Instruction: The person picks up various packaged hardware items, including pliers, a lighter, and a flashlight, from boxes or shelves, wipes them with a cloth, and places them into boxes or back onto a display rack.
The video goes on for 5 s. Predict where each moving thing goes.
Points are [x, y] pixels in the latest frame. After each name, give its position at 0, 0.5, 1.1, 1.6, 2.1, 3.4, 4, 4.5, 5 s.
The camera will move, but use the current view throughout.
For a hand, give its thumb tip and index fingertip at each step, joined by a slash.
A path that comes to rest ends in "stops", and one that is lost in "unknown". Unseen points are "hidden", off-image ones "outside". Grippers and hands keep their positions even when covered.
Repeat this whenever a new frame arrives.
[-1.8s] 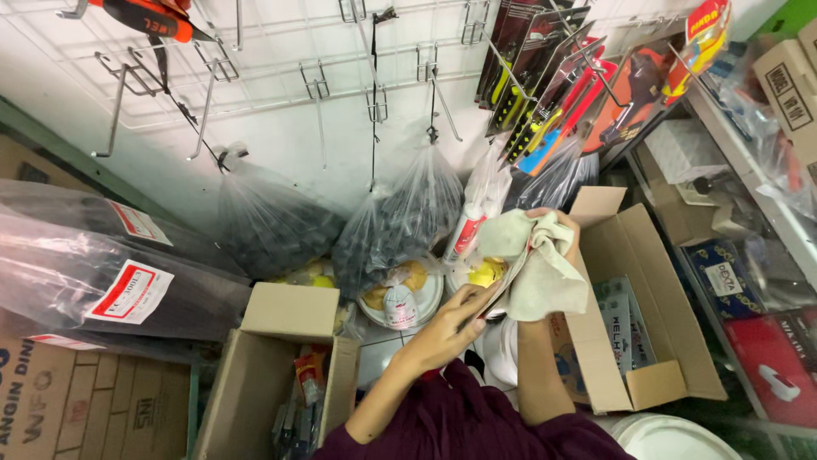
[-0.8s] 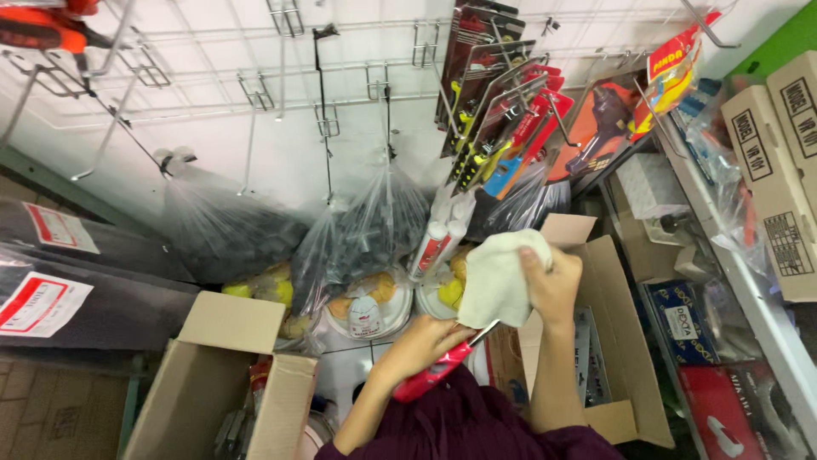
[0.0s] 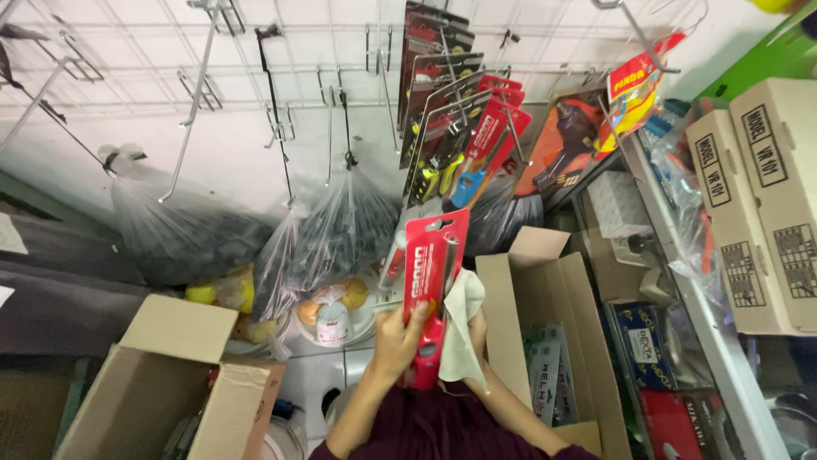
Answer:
pale green cloth: [461, 326] [433, 353] [341, 306] [271, 320] [346, 315] [411, 296] [431, 232] [491, 266] [565, 193]
red G2000 utility lighter pack: [431, 296] [359, 262] [201, 284] [143, 304] [172, 299] [345, 247] [418, 268] [459, 326] [477, 296]
left hand: [424, 307]/[427, 308] [357, 278]/[365, 271] [205, 316]/[254, 264] [151, 340]/[201, 285] [159, 330]/[224, 281] [352, 287]/[308, 248] [417, 349]/[414, 305] [411, 385]/[408, 317] [369, 363]/[370, 280]
right hand: [453, 299]/[454, 280] [418, 334]/[422, 314] [342, 362]/[353, 313] [271, 357]/[270, 338] [368, 320]/[369, 298] [415, 330]/[416, 304] [422, 307]/[440, 250] [587, 265]/[550, 285] [555, 197]/[555, 218]

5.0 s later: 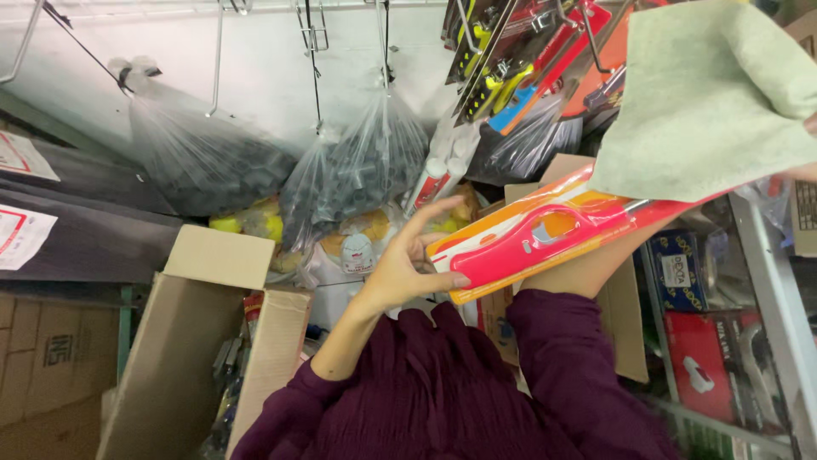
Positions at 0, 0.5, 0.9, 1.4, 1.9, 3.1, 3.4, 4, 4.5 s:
pale green cloth: [702, 102] [658, 129] [666, 203] [594, 228] [559, 253] [558, 208] [533, 167] [570, 223] [563, 334]
red G2000 utility lighter pack: [581, 220] [508, 216] [491, 231] [531, 214] [604, 190] [555, 147] [544, 107] [533, 83] [533, 83]
left hand: [461, 286]/[454, 203] [420, 277]/[403, 204] [390, 258]/[383, 211] [415, 260]/[403, 222] [505, 264]/[496, 241] [535, 182]/[527, 184] [525, 137]/[519, 138] [513, 130]/[506, 120] [543, 227]/[551, 212]
right hand: [691, 106]/[679, 134] [647, 84]/[655, 95] [667, 155]/[684, 154] [674, 206]/[665, 168] [594, 229]/[577, 214] [563, 170]/[549, 184] [549, 131]/[536, 144] [582, 203]/[581, 197] [569, 313]/[583, 307]

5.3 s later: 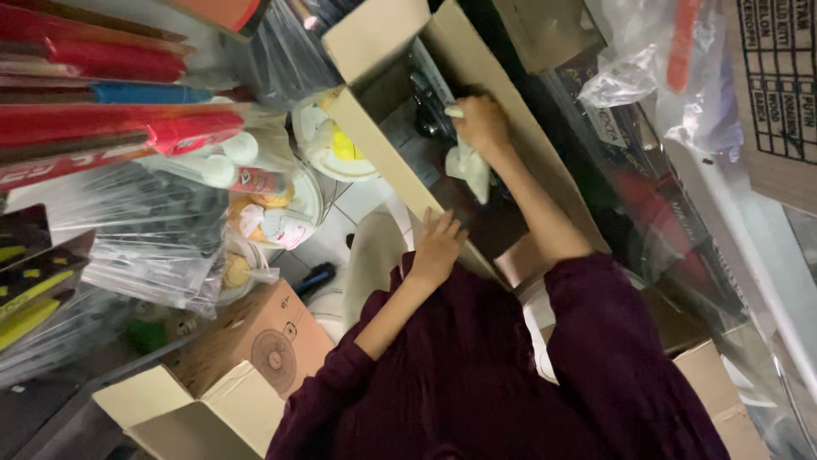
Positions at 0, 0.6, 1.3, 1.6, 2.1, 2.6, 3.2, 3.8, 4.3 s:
pale green cloth: [466, 160] [505, 215] [481, 155] [462, 148] [491, 223] [494, 204] [492, 191] [559, 266] [305, 431]
blue LED flashlight on orange card: hidden hidden hidden hidden hidden hidden hidden [502, 243] [237, 391]
Welhome gas regulator pack: [434, 92] [407, 128] [407, 128] [407, 128] [407, 128] [407, 128] [407, 128] hidden hidden
Welhome gas regulator pack: [508, 164] [508, 164] [448, 86] [434, 92] [455, 105] stops
left hand: [448, 249]/[462, 230] [453, 245]/[464, 227] [446, 247]/[456, 227] [442, 245]/[453, 228] [439, 246]/[457, 234] [441, 254]/[459, 239] [443, 245]/[461, 233] [473, 306]/[473, 272] [231, 421]/[220, 363]
right hand: [457, 119]/[458, 111] [503, 193]/[532, 164] [483, 121]/[489, 120] [468, 125]/[470, 113] [472, 192]/[477, 184] [464, 170]/[474, 177] [449, 182]/[468, 180] [514, 255]/[542, 239] [262, 426]/[259, 386]

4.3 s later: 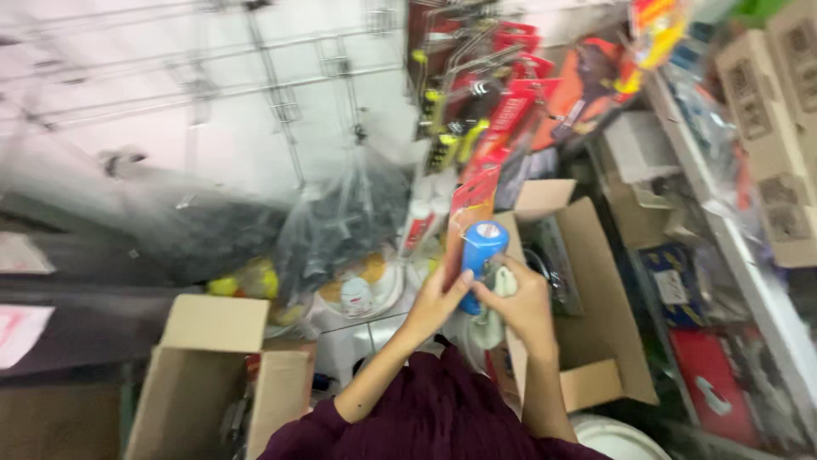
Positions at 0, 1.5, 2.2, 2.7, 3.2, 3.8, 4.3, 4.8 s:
pale green cloth: [495, 307] [522, 244] [504, 255] [412, 293] [342, 275] [340, 295] [415, 304] [470, 255]
blue LED flashlight on orange card: [477, 256] [489, 277] [455, 269] [308, 272] [337, 305] [308, 347] [366, 297] [409, 269]
left hand: [461, 271]/[460, 245] [472, 270]/[473, 262] [442, 274]/[444, 269] [284, 293]/[307, 298] [322, 342]/[326, 297] [281, 401]/[313, 317] [349, 375]/[332, 306] [399, 318]/[400, 253]
right hand: [475, 286]/[491, 260] [491, 281]/[508, 258] [475, 313]/[500, 277] [410, 301]/[404, 284] [325, 315]/[345, 267] [326, 333]/[334, 309] [370, 359]/[374, 350] [458, 302]/[450, 291]

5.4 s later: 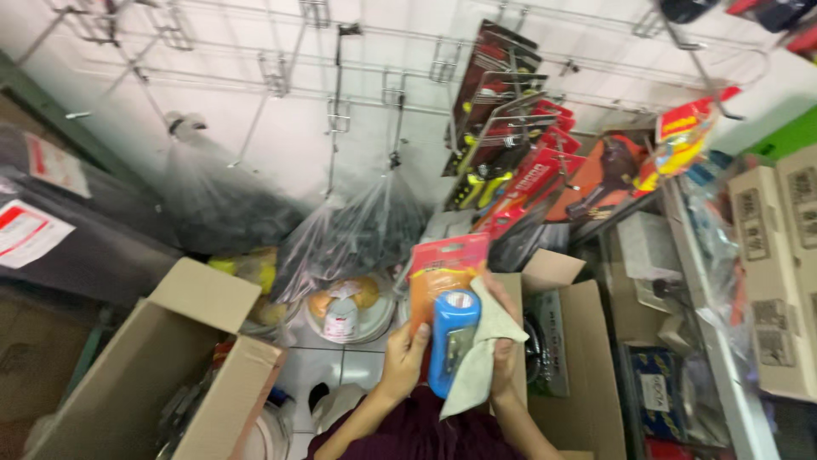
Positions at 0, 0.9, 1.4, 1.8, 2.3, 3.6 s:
pale green cloth: [483, 348] [304, 359] [332, 336] [260, 432] [311, 402] [310, 298]
blue LED flashlight on orange card: [449, 317] [277, 320] [232, 324] [285, 344] [282, 325] [288, 394]
left hand: [425, 328]/[433, 334] [232, 331]/[250, 314] [172, 331]/[199, 321] [223, 352]/[241, 348] [205, 337]/[236, 324] [259, 416]/[299, 352]
right hand: [504, 345]/[493, 289] [296, 355]/[318, 297] [343, 328]/[346, 312] [296, 384]/[307, 351] [346, 317]/[331, 298] [369, 284]/[339, 300]

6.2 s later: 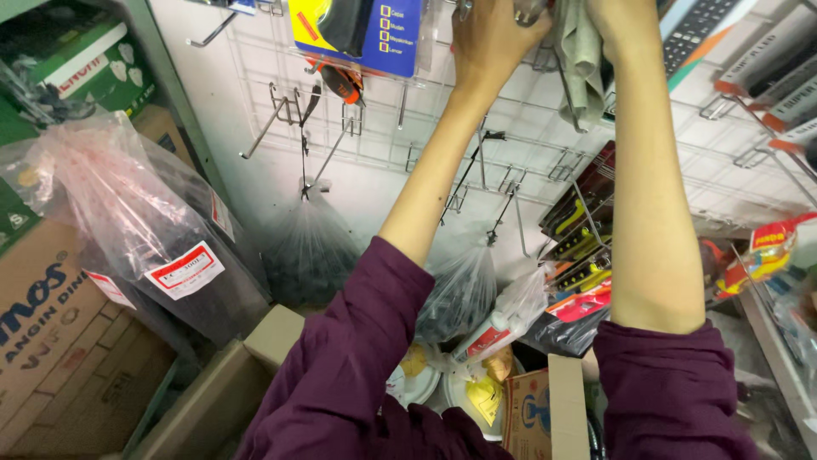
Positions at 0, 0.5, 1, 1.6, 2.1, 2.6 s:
pale green cloth: hidden [576, 69] [582, 213] [591, 446] outside outside
left hand: [545, 18]/outside [541, 25]/[510, 1] [542, 142]/[539, 83] [416, 388]/[426, 370] outside outside

